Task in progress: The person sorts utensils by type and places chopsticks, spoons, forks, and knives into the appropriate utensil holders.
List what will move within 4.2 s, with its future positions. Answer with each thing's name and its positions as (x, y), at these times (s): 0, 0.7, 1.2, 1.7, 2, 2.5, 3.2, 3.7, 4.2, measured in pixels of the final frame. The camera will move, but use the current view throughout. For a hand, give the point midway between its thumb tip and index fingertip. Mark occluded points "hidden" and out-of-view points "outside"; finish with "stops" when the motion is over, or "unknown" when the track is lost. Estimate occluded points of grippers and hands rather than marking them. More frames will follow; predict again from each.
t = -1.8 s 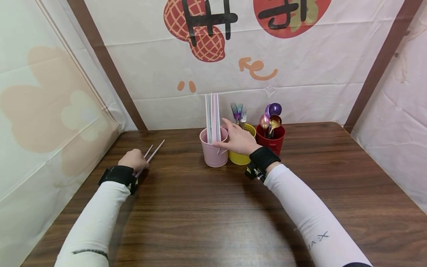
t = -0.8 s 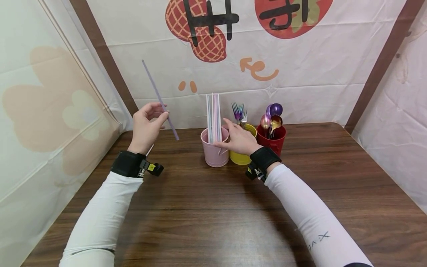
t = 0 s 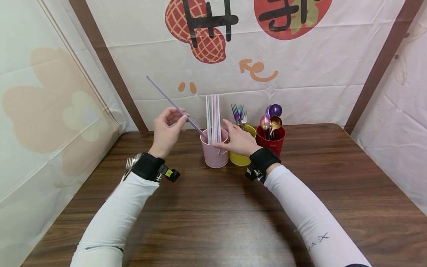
purple chopstick: (178, 108) (201, 124) (198, 130) stops
lilac chopstick: (147, 158) (147, 158) (147, 158) (147, 158) (147, 158) (137, 169) (140, 167) (144, 149) (134, 115)
left hand: (177, 114) (193, 130) (182, 134) (150, 138) (140, 149) (131, 170) (131, 170) (135, 150) (134, 120)

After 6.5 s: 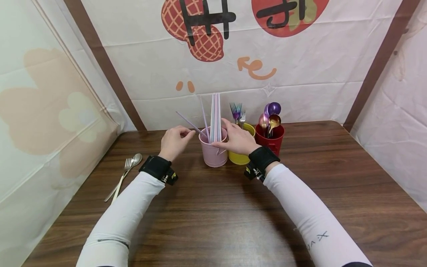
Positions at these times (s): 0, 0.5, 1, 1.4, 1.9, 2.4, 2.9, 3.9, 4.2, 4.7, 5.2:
fork with cream handle: (121, 180) (121, 180) (121, 180) (121, 180) (120, 181) (121, 182) (120, 177) (157, 126) (179, 116) (212, 110) (223, 122)
left hand: (185, 133) (174, 135) (148, 139) (125, 163) (114, 180) (113, 181) (113, 175) (150, 125) (172, 115) (204, 111) (214, 119)
right hand: (208, 130) (208, 130) (208, 130) (208, 131) (208, 130) (208, 130) (208, 130) (232, 128) stops

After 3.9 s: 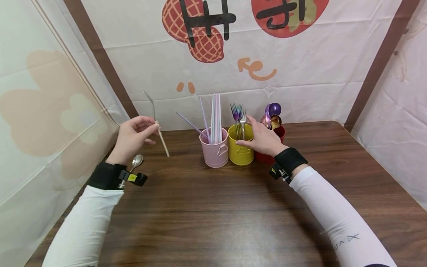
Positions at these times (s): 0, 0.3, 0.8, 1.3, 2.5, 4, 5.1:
fork with cream handle: (157, 126) (180, 115) (213, 110) (224, 122) (234, 128) stops
left hand: (150, 126) (172, 115) (205, 111) (215, 120) (214, 136) (119, 165) (119, 175)

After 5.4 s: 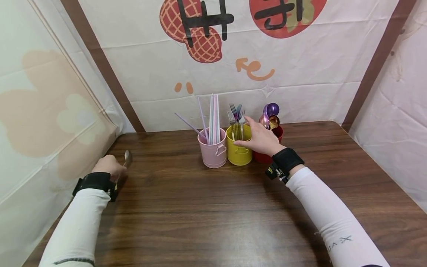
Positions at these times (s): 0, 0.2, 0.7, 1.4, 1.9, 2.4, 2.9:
long silver spoon: (123, 167) (122, 163) (140, 117) (179, 98) (215, 104) (233, 102) (252, 112)
right hand: (230, 129) (231, 130) (233, 125) (273, 115) (268, 126) (265, 127) (264, 128)

